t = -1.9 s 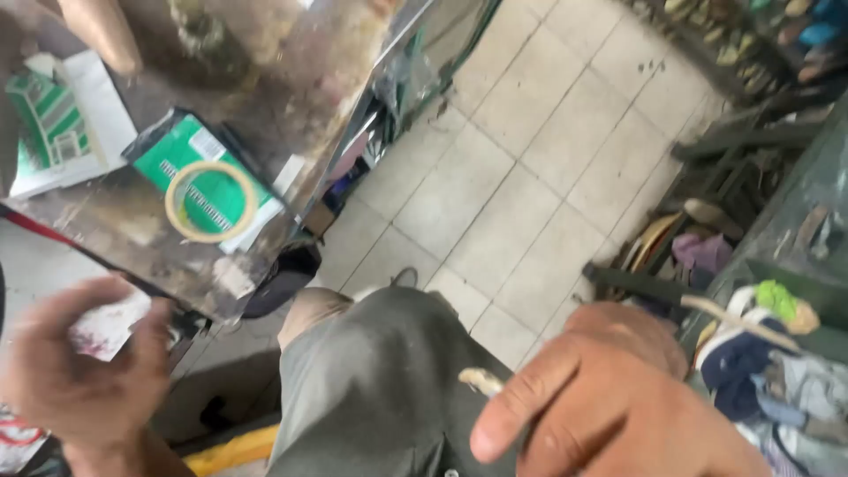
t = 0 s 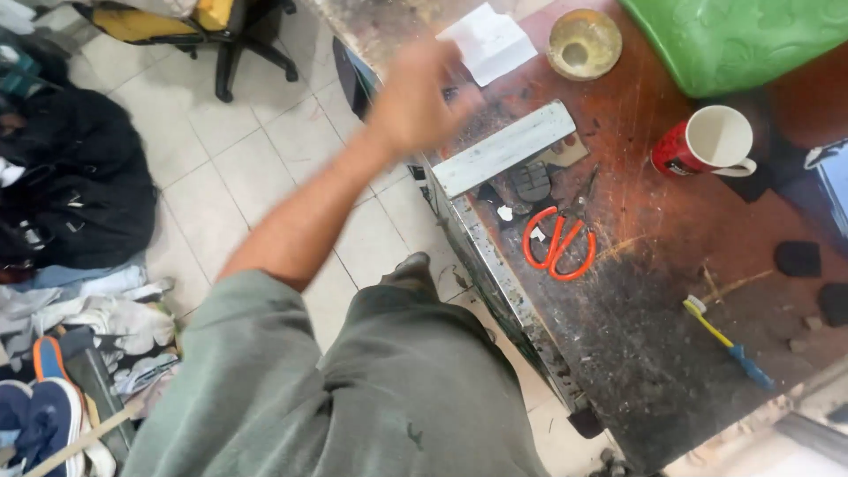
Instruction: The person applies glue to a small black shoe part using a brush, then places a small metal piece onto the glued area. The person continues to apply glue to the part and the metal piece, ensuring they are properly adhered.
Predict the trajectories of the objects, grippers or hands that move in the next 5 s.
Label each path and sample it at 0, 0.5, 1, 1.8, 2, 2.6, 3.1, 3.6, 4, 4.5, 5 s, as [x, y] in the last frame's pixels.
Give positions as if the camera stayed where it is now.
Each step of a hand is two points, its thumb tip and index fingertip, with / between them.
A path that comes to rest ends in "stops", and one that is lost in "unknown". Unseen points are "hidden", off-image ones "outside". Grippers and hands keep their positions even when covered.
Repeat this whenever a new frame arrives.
long wooden-handled brush: hidden [647, 309] [685, 256] [693, 325] stops
crusty glue squeeze bottle: hidden hidden hidden [703, 422] [665, 405] [599, 359] [607, 355] [752, 448] [680, 425] [659, 426] [691, 414]
black rubber heel piece: [833, 303] [833, 303] [833, 303] [837, 324] [828, 323] [821, 306] [606, 398] [625, 413] [631, 443] [611, 438] [610, 433]

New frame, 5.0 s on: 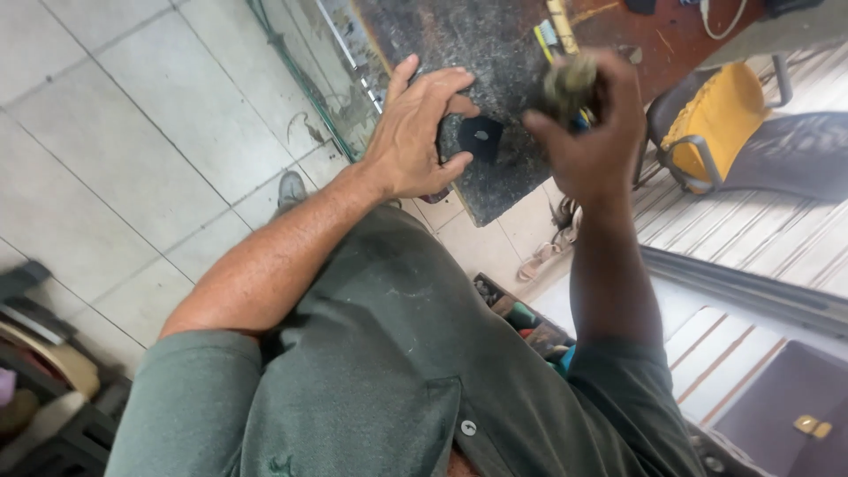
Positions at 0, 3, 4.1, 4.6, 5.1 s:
long wooden-handled brush: [560, 21] hidden [705, 55] [687, 107] [689, 95]
crusty glue squeeze bottle: [570, 87] hidden [482, 27] hidden hidden
black rubber heel piece: [480, 138] hidden [502, 148] [508, 148] [502, 138]
right hand: [530, 108]/[576, 62] outside [672, 119]/[678, 82] [557, 138]/[579, 135] [529, 129]/[546, 125]

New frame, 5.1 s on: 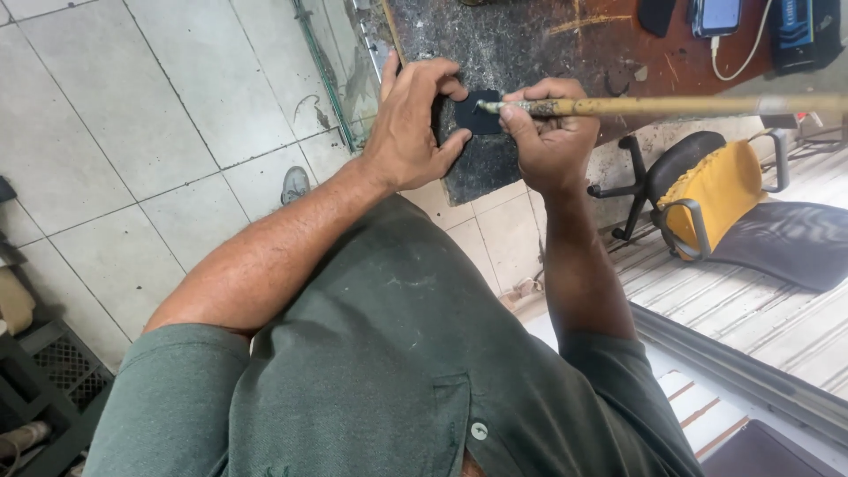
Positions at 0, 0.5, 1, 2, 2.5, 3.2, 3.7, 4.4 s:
long wooden-handled brush: [669, 105] [665, 114] [664, 124] [662, 92] [641, 79] [656, 106] [666, 83] [634, 88]
left hand: [464, 135]/[456, 69] [463, 134]/[454, 73] [462, 135]/[452, 76] [456, 132]/[447, 73] [448, 133]/[446, 74] [458, 128]/[448, 72] [460, 129]/[449, 76] [445, 134]/[447, 82]
right hand: [506, 106]/[522, 102] [508, 103]/[518, 109] [512, 96]/[523, 102] [510, 103]/[523, 104] [484, 108]/[495, 101] [515, 119]/[524, 124] [524, 82]/[536, 89] [482, 116]/[493, 111]

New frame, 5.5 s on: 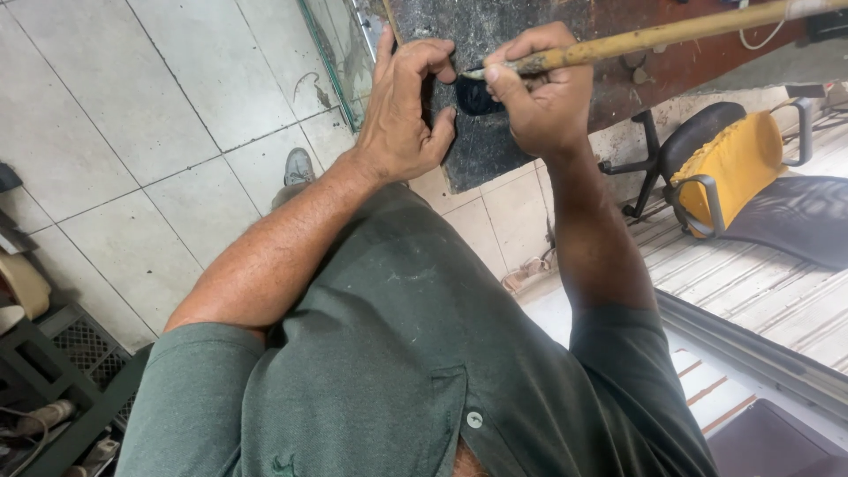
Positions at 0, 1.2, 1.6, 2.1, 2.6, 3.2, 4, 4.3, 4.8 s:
long wooden-handled brush: [656, 37] [646, 115] [650, 159] [665, 96] [659, 46] [656, 62] [648, 39] [642, 34] [605, 41]
left hand: [441, 114]/[444, 59] [461, 108]/[447, 59] [451, 98]/[450, 59] [457, 109]/[446, 63] [457, 111]/[448, 64] [458, 112]/[444, 61] [444, 124]/[444, 65] stops
right hand: [491, 67]/[509, 61] [516, 105]/[530, 128] [481, 125]/[501, 156] [538, 81]/[548, 98] [514, 61]/[531, 67] [490, 62]/[507, 64] [489, 64]/[507, 64] [495, 59]/[510, 61] [485, 90]/[498, 85]

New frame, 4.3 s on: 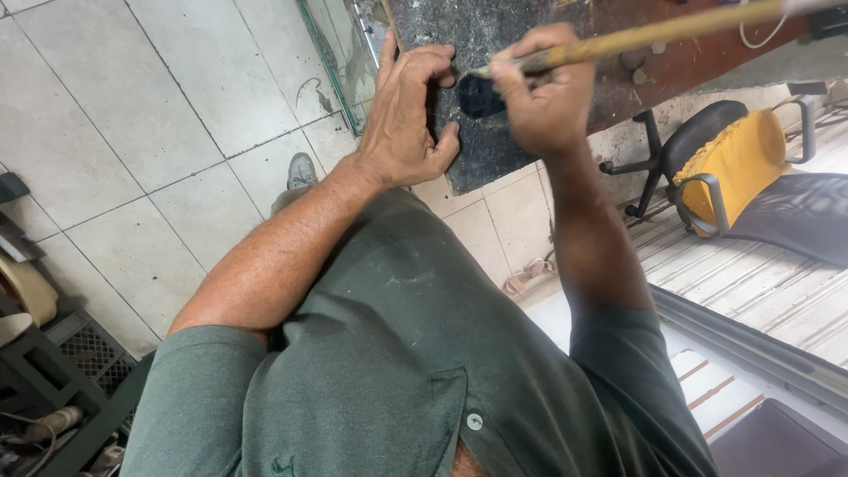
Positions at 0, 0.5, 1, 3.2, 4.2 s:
long wooden-handled brush: [643, 36] [608, 45] [596, 46] [796, 232] outside
black rubber heel piece: [480, 95] outside stops
black rubber heel piece: hidden hidden hidden outside [464, 61]
left hand: [447, 127]/[448, 69] [449, 127]/[449, 70] [449, 128]/[450, 71] outside [465, 96]/[438, 8]
right hand: [497, 62]/[512, 64] [487, 92]/[501, 88] [502, 75]/[515, 73] [643, 245]/[651, 245] outside

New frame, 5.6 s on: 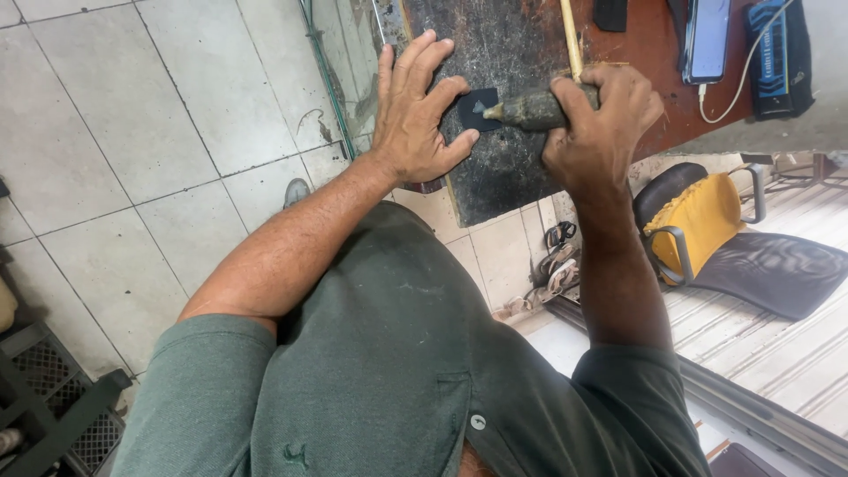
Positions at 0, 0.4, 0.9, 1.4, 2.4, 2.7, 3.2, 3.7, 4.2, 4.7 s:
long wooden-handled brush: [571, 37] [571, 37] [571, 37] [724, 155] [666, 116] [669, 127] [655, 103] [656, 102] [659, 142] [655, 114]
crusty glue squeeze bottle: [541, 109] [597, 53] [490, 32] stops
right hand: [573, 117]/[562, 86] [546, 78]/[586, 34] [552, 98]/[568, 75] [627, 159]/[642, 146] [521, 97]/[539, 102] [524, 98]/[540, 104] [498, 118]/[515, 120] [507, 113]/[521, 112] [524, 125]/[532, 137] [512, 96]/[528, 99]

